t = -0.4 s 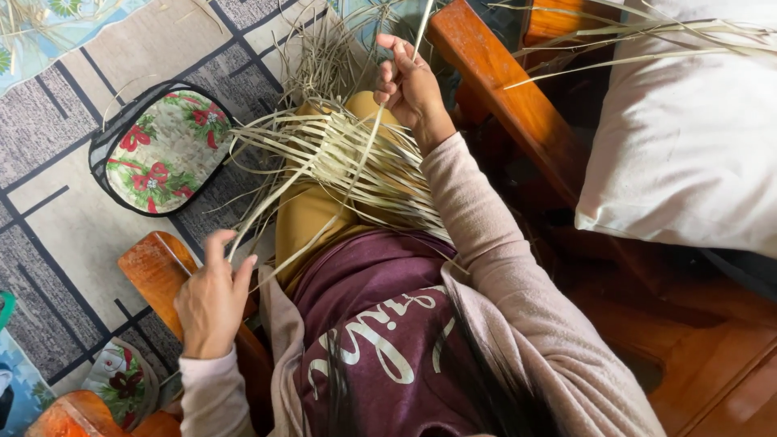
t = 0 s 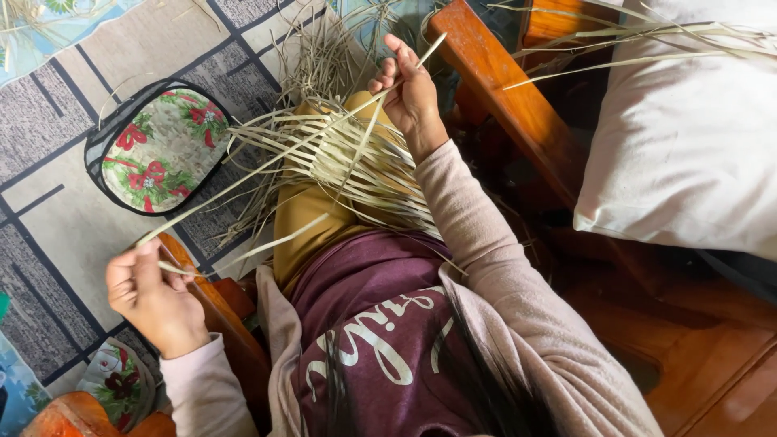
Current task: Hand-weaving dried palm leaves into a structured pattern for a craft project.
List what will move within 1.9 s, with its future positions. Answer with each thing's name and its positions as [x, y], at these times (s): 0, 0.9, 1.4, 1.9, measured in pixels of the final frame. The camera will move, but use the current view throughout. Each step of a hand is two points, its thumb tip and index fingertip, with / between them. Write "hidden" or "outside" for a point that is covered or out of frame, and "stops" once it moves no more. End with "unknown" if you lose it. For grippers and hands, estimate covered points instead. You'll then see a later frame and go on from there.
long dried palm leaf strip: [291, 151] [292, 113] [308, 136] [309, 151]
left hand: [152, 245]/[155, 252] [274, 136]/[274, 145] [302, 149]/[301, 146] [306, 162]/[296, 161]
right hand: [402, 50]/[387, 39] [345, 66]/[329, 73] [309, 129]/[316, 117] [310, 143]/[317, 134]

